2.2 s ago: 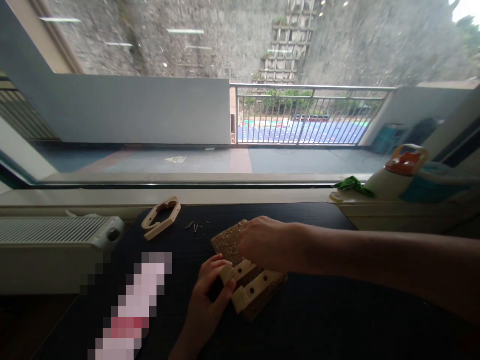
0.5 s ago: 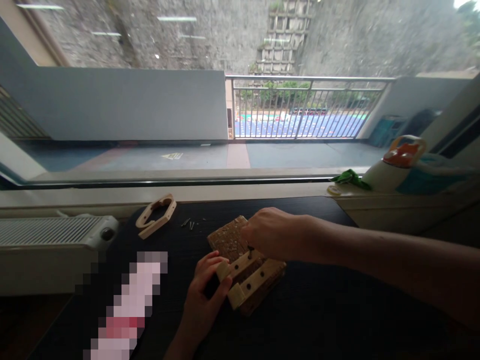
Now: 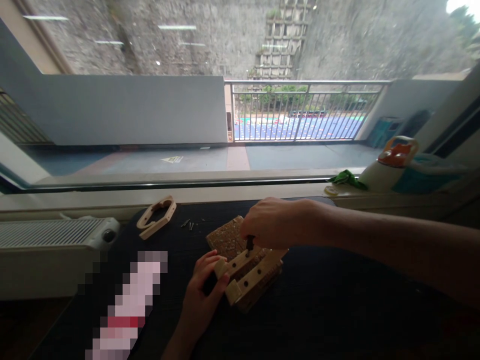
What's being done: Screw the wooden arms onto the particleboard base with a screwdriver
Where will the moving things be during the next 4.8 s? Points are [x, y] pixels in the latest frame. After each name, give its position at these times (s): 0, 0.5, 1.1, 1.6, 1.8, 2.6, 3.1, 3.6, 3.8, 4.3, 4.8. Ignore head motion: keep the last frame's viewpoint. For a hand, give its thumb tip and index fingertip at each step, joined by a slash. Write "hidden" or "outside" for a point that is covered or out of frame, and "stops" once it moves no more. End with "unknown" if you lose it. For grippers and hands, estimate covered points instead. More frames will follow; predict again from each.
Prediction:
small black-handled screwdriver: [250, 242] [251, 247] [248, 241] [245, 237] [247, 246] hidden hidden hidden [246, 242] [239, 255] [234, 258]
left hand: [224, 275]/[227, 266] [225, 275]/[227, 266] [225, 274]/[227, 266] [224, 274]/[227, 265] [224, 275]/[227, 266] [238, 270]/[240, 258] [238, 268]/[241, 258] [238, 268]/[241, 258] [237, 272]/[239, 258] [233, 275]/[237, 259] [234, 276]/[236, 261]
right hand: [256, 243]/[256, 244] [256, 240]/[263, 242] [253, 245]/[254, 249] [248, 241]/[247, 239] [256, 242]/[254, 246] [249, 249]/[254, 253] [241, 250]/[247, 246] [248, 249]/[253, 250] [247, 248]/[253, 244] [241, 261]/[241, 261] [239, 261]/[238, 263]

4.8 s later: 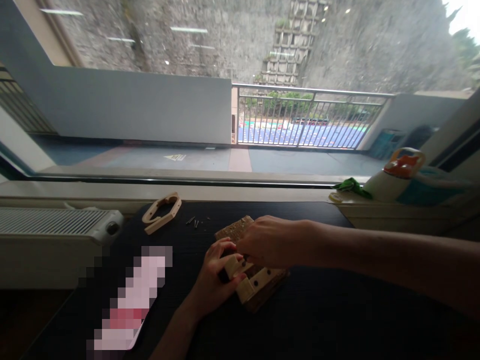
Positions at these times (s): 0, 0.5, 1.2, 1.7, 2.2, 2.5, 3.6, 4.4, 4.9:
small black-handled screwdriver: [246, 256] [245, 248] [245, 248] [246, 248] [264, 241] [268, 234] [260, 238] [265, 238] [264, 243]
right hand: [251, 259]/[250, 261] [243, 256]/[241, 251] [243, 256]/[246, 254] [245, 250]/[248, 251] [269, 237]/[271, 241] [273, 235]/[273, 239] [259, 237]/[267, 240] [271, 240]/[267, 238] [264, 235]/[271, 239]

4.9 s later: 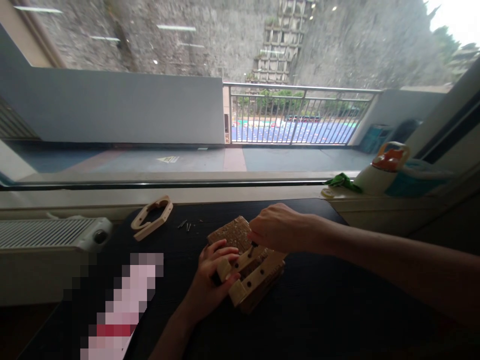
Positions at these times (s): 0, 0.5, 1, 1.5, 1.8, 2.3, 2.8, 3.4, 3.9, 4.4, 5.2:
small black-handled screwdriver: [254, 244] [253, 246] [262, 232] [256, 234] [251, 235] [253, 229] hidden hidden [249, 247] [249, 249] [250, 244]
right hand: [255, 236]/[262, 239] [260, 244]/[263, 249] [264, 237]/[262, 236] [254, 229]/[260, 233] [248, 234]/[252, 236] [249, 224]/[251, 226] [261, 242]/[261, 248] [259, 248]/[259, 252] [252, 246]/[258, 244] [259, 247]/[259, 251] [257, 245]/[258, 247]

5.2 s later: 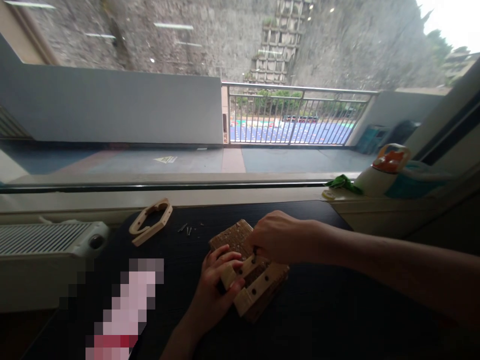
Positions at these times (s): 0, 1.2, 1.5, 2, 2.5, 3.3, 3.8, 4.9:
right hand: [262, 252]/[263, 254] [267, 249]/[265, 248] [266, 246]/[267, 247] [269, 248]/[263, 251] [256, 244]/[265, 244] [249, 244]/[256, 241] [259, 246]/[262, 248] [259, 247]/[263, 243]

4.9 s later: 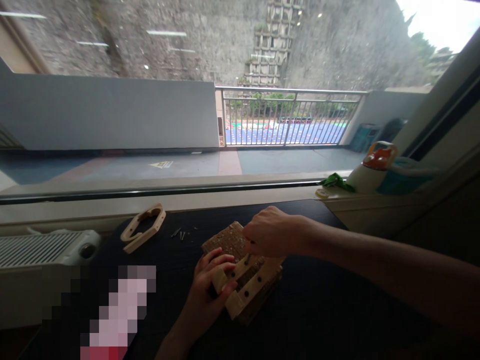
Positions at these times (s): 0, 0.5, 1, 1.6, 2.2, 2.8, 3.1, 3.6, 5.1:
small black-handled screwdriver: [251, 245] [251, 247] [249, 247] [252, 242] [237, 232] [248, 252] [252, 258] [265, 268] [260, 271]
left hand: [231, 281]/[236, 267] [232, 279]/[237, 266] [231, 269]/[235, 254] [254, 252]/[256, 254] [247, 237]/[241, 215] [253, 248]/[255, 238] [251, 254]/[257, 257] [262, 229]/[259, 253] [265, 261]/[255, 273]
right hand: [249, 247]/[254, 242] [250, 239]/[257, 243] [242, 233]/[249, 240] [255, 231]/[251, 239] [270, 240]/[261, 230] [270, 246]/[259, 245] [271, 248]/[259, 247] stops

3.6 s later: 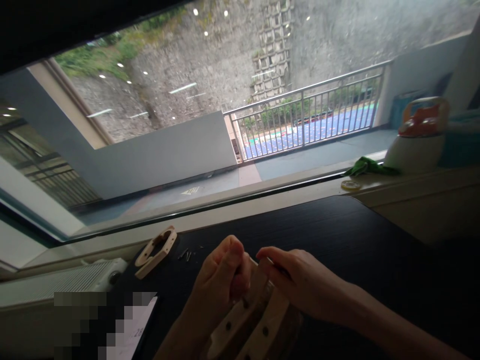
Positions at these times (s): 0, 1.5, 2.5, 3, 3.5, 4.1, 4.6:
small black-handled screwdriver: [242, 296] [237, 300] [232, 296] [232, 291] [232, 293] [232, 286] [228, 274]
left hand: [238, 240]/[238, 273] [243, 285]/[233, 303] [238, 284]/[239, 288] [237, 262]/[225, 283] [235, 274]/[239, 263] [240, 261]/[235, 266] [247, 279]/[242, 281]
right hand: [266, 265]/[256, 263] [268, 268]/[257, 263] [268, 268]/[257, 261] [269, 270]/[257, 262] [268, 268]/[256, 262] [269, 269]/[257, 260] [268, 257]/[259, 235]

